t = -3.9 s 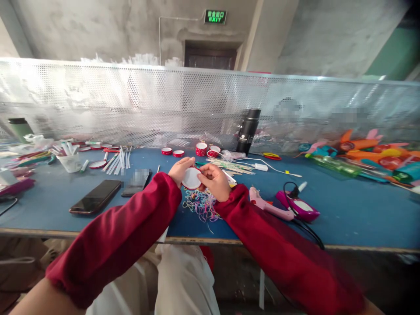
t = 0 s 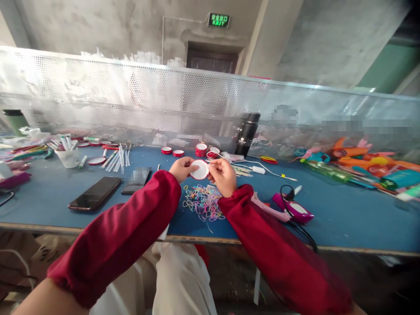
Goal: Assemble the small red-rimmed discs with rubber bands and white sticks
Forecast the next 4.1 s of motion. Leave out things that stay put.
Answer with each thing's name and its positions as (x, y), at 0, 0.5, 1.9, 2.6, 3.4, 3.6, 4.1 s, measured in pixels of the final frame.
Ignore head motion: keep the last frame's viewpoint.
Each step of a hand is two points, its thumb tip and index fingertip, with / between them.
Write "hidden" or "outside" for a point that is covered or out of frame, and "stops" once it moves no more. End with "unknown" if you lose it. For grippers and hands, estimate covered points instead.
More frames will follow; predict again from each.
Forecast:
white disc with red rim: (199, 170) (194, 166) (198, 169) (192, 163) stops
left hand: (200, 166)/(196, 164) (195, 164)/(193, 161) (201, 172)/(199, 172) (192, 164)/(191, 165) (189, 167)/(191, 164) stops
right hand: (209, 165)/(211, 164) (200, 184)/(196, 184) (201, 171)/(204, 168) (197, 180)/(192, 179) (201, 189)/(201, 189) (206, 185)/(205, 183) (202, 196)/(199, 189)

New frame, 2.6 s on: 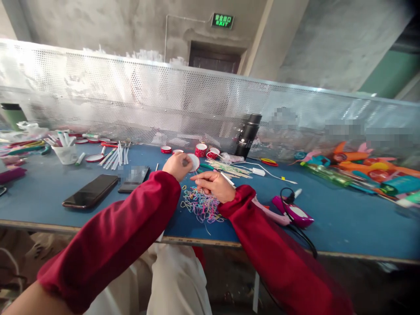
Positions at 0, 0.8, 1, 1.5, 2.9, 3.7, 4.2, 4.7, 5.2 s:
right hand: (196, 180)/(191, 179) (200, 190)/(200, 190) (205, 185)/(204, 183) (201, 197)/(198, 190) (254, 188)/(247, 186) (192, 206)/(188, 194) (204, 202)/(196, 193) (221, 211)/(215, 211) (216, 212)/(203, 209)

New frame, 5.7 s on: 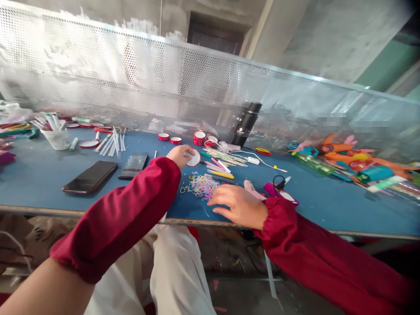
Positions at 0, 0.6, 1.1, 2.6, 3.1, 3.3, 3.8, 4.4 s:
left hand: (190, 158)/(193, 155) (191, 159)/(193, 156) (192, 159)/(193, 157) (198, 160)/(198, 158) (205, 161)/(202, 160) (202, 161)/(200, 162) (189, 152)/(191, 153) (196, 158)/(195, 155)
right hand: (213, 207)/(208, 205) (235, 236)/(240, 240) (242, 193)/(240, 194) (210, 167)/(216, 167) (202, 162)/(208, 159) (201, 161)/(208, 159) (197, 169)/(193, 169) (209, 159)/(212, 145)

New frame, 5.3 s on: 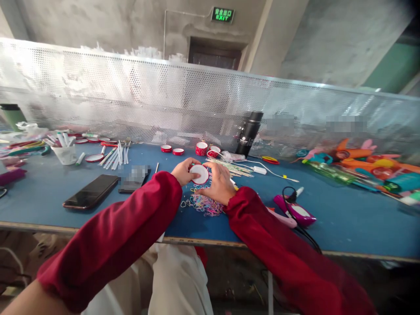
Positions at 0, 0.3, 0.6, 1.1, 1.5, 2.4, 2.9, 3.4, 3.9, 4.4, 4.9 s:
left hand: (200, 177)/(200, 166) (201, 183)/(200, 170) (200, 183)/(199, 172) (204, 179)/(201, 168) (205, 168)/(195, 162) (201, 175)/(198, 169) (205, 184)/(207, 165) (204, 185)/(207, 166) (203, 169)/(203, 168) stops
right hand: (194, 192)/(203, 166) (193, 194)/(202, 168) (193, 195)/(202, 170) (196, 189)/(203, 172) (204, 178)/(207, 175) (206, 174)/(208, 174) (209, 174)/(213, 174) (209, 175)/(213, 175) (207, 177)/(208, 179) stops

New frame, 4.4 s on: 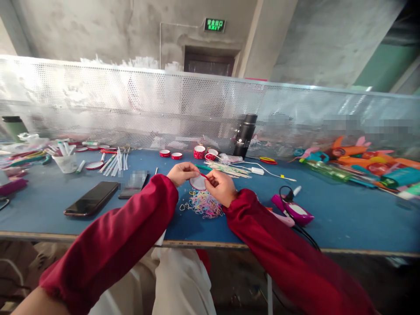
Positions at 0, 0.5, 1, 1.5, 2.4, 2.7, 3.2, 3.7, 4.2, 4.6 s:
left hand: (202, 175)/(198, 173) (202, 174)/(199, 173) (202, 174)/(200, 173) (202, 176)/(197, 175) (201, 172)/(196, 172) (201, 173)/(196, 173) (202, 173)/(198, 173) (205, 187)/(209, 167) (204, 185)/(209, 169) (204, 186)/(207, 171)
right hand: (204, 181)/(206, 183) (203, 181)/(206, 182) (203, 181)/(207, 182) (202, 183)/(206, 184) (202, 179)/(207, 178) (202, 179)/(207, 178) (202, 179)/(207, 178) (209, 173)/(213, 173) stops

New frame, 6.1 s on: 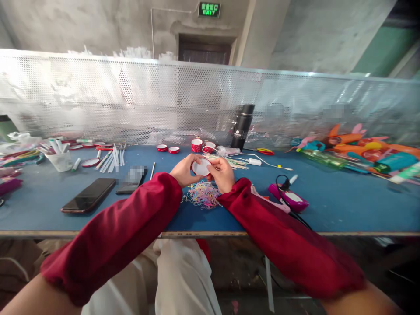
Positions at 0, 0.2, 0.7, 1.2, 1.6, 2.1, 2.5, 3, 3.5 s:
white disc with red rim: (201, 167) (201, 167) (198, 172) (194, 168) (191, 168) (188, 164) (189, 167) stops
left hand: (202, 178)/(201, 164) (202, 173)/(200, 157) (198, 162)/(194, 164) (198, 168)/(193, 167) (194, 163)/(190, 165) (189, 159)/(187, 162) (191, 161)/(188, 164) stops
right hand: (205, 164)/(211, 164) (205, 164)/(209, 164) (204, 167)/(204, 167) (225, 150)/(223, 154) (225, 150)/(225, 156) (223, 185)/(223, 184) (221, 179)/(225, 178) (205, 181)/(205, 180) (205, 180)/(204, 180)

